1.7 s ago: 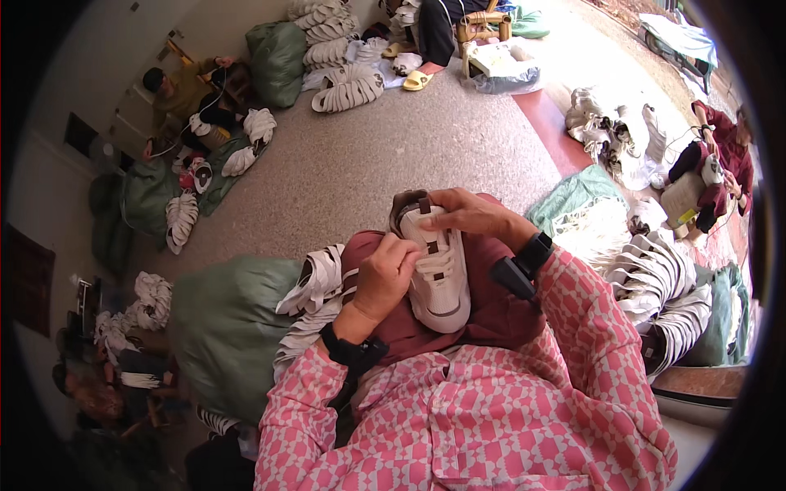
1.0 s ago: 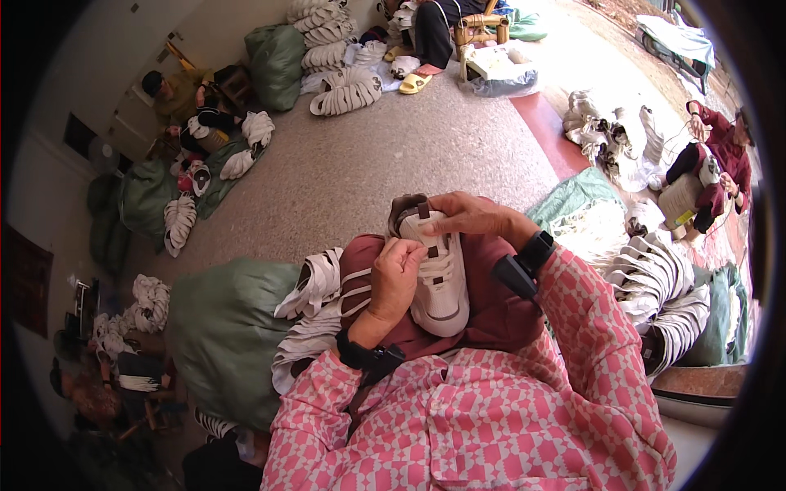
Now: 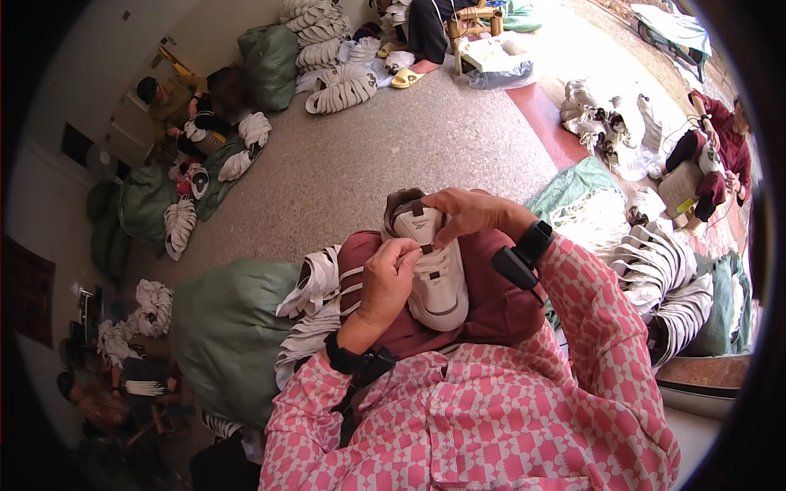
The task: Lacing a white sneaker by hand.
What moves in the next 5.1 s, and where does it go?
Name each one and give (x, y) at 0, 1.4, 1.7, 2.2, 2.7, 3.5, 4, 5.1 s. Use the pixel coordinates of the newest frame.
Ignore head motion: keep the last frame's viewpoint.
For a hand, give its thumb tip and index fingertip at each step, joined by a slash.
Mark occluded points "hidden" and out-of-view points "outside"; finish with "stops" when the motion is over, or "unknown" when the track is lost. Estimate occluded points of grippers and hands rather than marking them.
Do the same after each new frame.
white shoelace: (429, 260) (447, 239) (450, 240) (435, 246) (435, 254) (439, 246) (425, 245) (429, 247)
left hand: (416, 253)/(413, 247) (409, 227)/(412, 213) (407, 228)/(405, 207) (426, 233)/(423, 229) (429, 245)/(427, 242) (429, 241)/(430, 237) (328, 181)/(322, 182) (416, 240)/(402, 230)
right hand: (438, 248)/(416, 224) (609, 165)/(609, 173) (608, 188)/(601, 184) (465, 222)/(460, 221) (453, 239)/(449, 240) (443, 237)/(431, 212) (442, 239)/(433, 214) (465, 228)/(458, 231)

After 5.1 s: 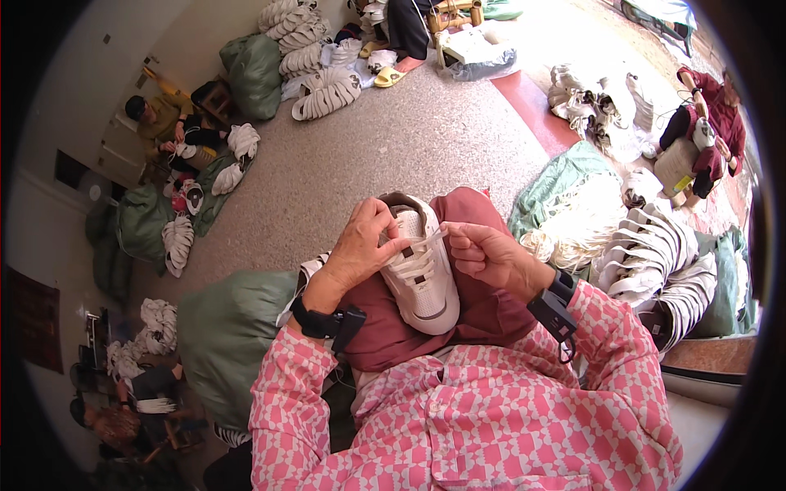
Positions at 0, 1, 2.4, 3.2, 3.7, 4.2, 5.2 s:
white shoelace: (418, 250) (407, 254) (400, 256) (405, 261) (410, 261) (413, 263) (420, 237)
left hand: (404, 245)/(389, 236) (341, 272)/(361, 263) (383, 258)/(386, 259) (385, 260)/(380, 246) (388, 260)/(389, 239) (391, 274)/(386, 245) (392, 277)/(381, 278)
right hand: (453, 229)/(446, 233) (443, 242)/(438, 231) (409, 259)/(406, 253) (408, 253)/(409, 250) (407, 251)/(398, 246) (405, 250)/(400, 247) (557, 131)/(544, 130)

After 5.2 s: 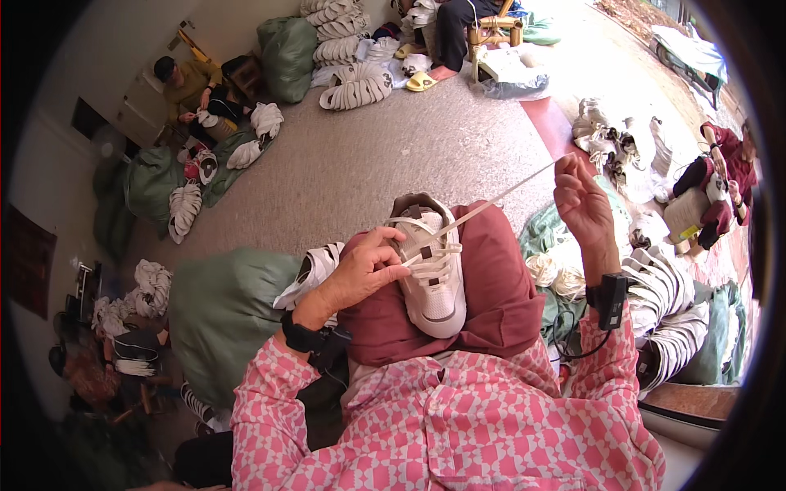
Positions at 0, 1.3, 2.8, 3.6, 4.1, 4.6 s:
white shoelace: (437, 241) (431, 241) (429, 246) (429, 252) stops
left hand: (405, 275)/(394, 274) (409, 228)/(407, 217) (280, 263)/(283, 253) (369, 254)/(376, 258) (392, 253)/(390, 256) (397, 245)/(392, 251)
right hand: (583, 161)/(571, 158) (469, 177)/(470, 184) (531, 179)/(521, 178) (467, 237)/(465, 243) (462, 232)/(466, 241) (457, 231)/(461, 241)

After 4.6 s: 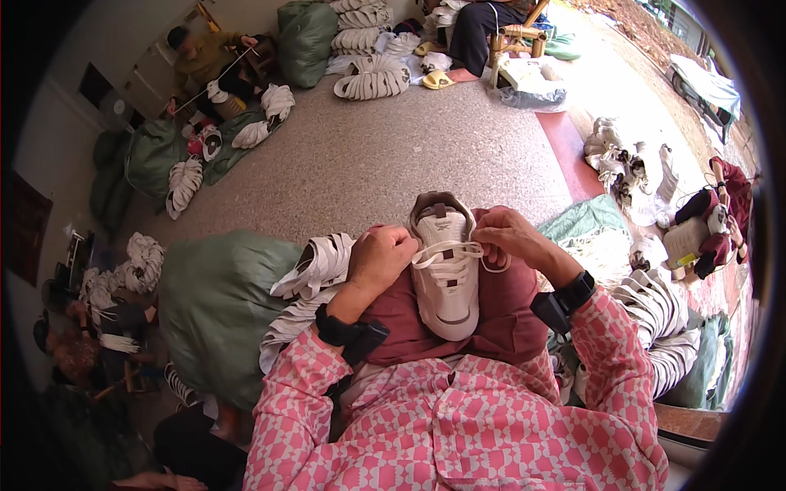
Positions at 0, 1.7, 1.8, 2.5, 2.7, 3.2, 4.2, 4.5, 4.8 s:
left hand: (413, 241)/(407, 247) (428, 238)/(417, 230) (432, 239)/(420, 229) (414, 257)/(411, 257) (439, 233)/(438, 228) (456, 238)/(452, 232) (394, 263)/(404, 237) (409, 278)/(411, 251) (413, 277)/(414, 258)
right hand: (477, 234)/(478, 244) (473, 209)/(475, 209) (472, 212)/(475, 212) (502, 215)/(505, 217) (486, 235)/(489, 253) (483, 233)/(481, 248) (489, 245)/(481, 244) (493, 251)/(489, 246) (492, 262)/(479, 253)

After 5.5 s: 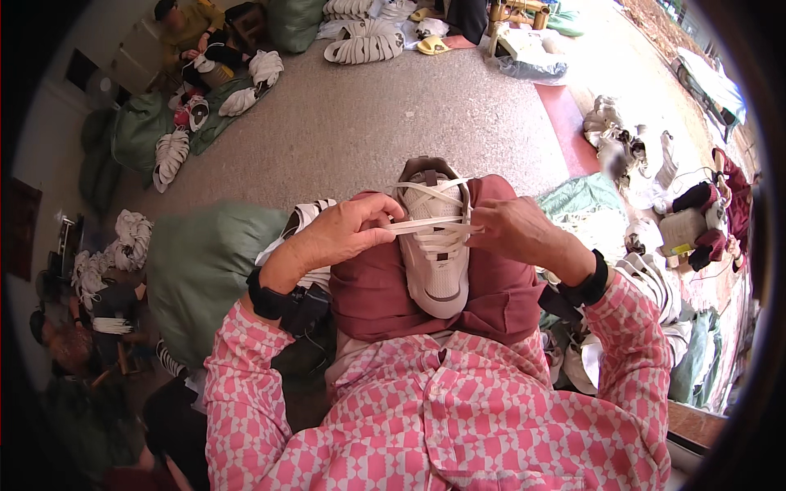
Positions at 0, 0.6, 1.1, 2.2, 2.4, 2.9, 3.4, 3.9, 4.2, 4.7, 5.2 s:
white sneaker upper with brown lining: (435, 239) (435, 238) (461, 268) (444, 241) (524, 228) (501, 238) (444, 230) (469, 235) (400, 167) (371, 226) (361, 232)
white shoelace: (434, 225) (434, 222) (489, 319) (469, 245) (466, 242) (456, 235) (448, 228) (493, 250) (393, 192) (300, 244) (332, 275)
left hand: (392, 238)/(396, 221) (390, 178)/(389, 169) (419, 168)/(418, 184) (394, 164)/(414, 171) (397, 167)/(410, 165) (416, 153)/(424, 188) (390, 172)/(408, 192) (438, 255)/(435, 216) (291, 198)/(337, 172) (330, 290)/(330, 265) (286, 247)/(307, 224)
right hand: (471, 245)/(478, 232) (455, 156)/(456, 151) (509, 239)/(480, 200) (476, 189)/(461, 171) (540, 180)/(523, 150) (538, 183)/(526, 155) (452, 177)/(449, 167) (491, 180)/(483, 161) (542, 104)/(479, 84) (464, 288)/(417, 228) (481, 279)/(453, 215)

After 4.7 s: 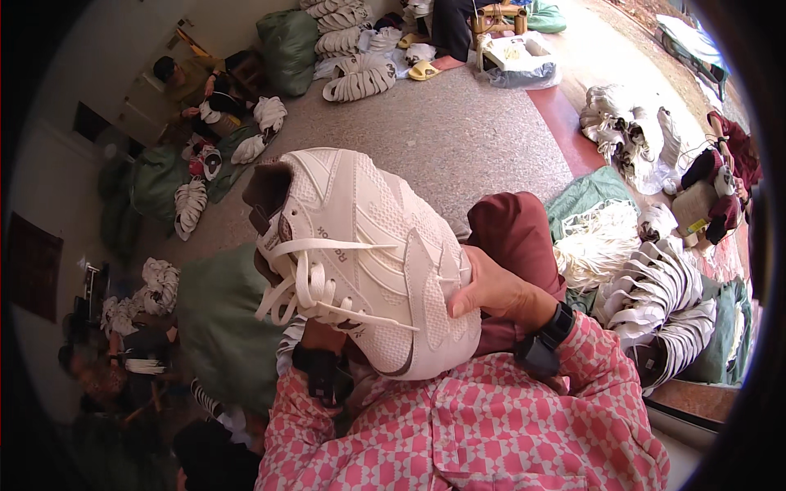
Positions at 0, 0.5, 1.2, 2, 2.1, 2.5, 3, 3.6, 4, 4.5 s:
white sneaker upper with brown lining: (368, 261) (359, 268) (405, 254) (550, 187) (546, 184) (535, 178) (512, 190) stops
white shoelace: (313, 282) (344, 307) (365, 256) (532, 168) (527, 170) hidden hidden hidden hidden hidden
unlaced white sneaker upper: (317, 274) (317, 274) (317, 274) (317, 274) (317, 274) (317, 274) (317, 274) (317, 274) (329, 283) (328, 294)
left hand: (348, 321)/(346, 298) (304, 286)/(319, 264) (332, 267)/(374, 248) (370, 274)/(364, 257) (367, 275)/(362, 259) (357, 279)/(353, 265) (362, 275)/(356, 259) (363, 319)/(375, 322) (322, 289)/(312, 283) (347, 276)/(333, 275)
right hand: (450, 308)/(409, 258) (462, 298)/(443, 241) (453, 308)/(431, 257) (562, 187)/(558, 189) (555, 184)/(552, 186) (530, 191)/(539, 196) (511, 204)/(511, 215) (482, 230)/(477, 210) (474, 238)/(470, 227) (482, 238)/(473, 226)

